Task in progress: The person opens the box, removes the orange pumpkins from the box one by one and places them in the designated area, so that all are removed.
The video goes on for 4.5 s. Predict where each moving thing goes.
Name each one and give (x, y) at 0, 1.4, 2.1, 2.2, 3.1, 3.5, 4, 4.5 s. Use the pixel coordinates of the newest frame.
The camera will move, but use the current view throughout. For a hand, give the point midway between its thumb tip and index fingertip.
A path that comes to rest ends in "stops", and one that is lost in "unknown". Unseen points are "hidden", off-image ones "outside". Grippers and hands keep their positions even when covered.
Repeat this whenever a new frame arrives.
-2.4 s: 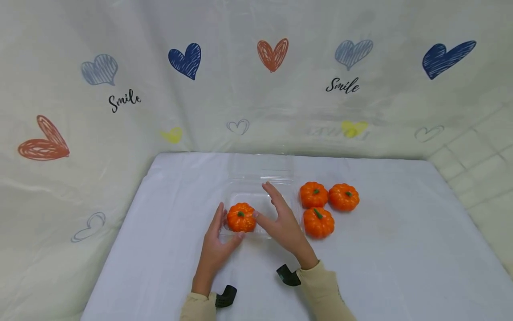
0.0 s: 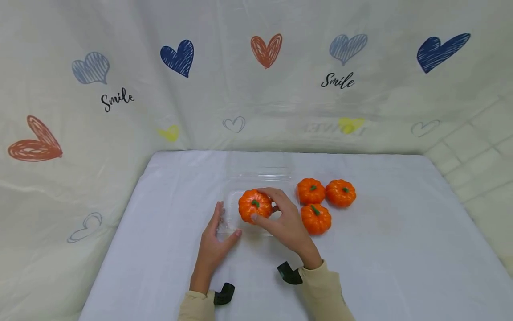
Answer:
small orange pumpkin: (255, 206) (320, 203) (342, 207) (344, 208) (352, 215) (350, 220) stops
right hand: (261, 204) (330, 200) (353, 203) (356, 203) (365, 209) (363, 214) stops

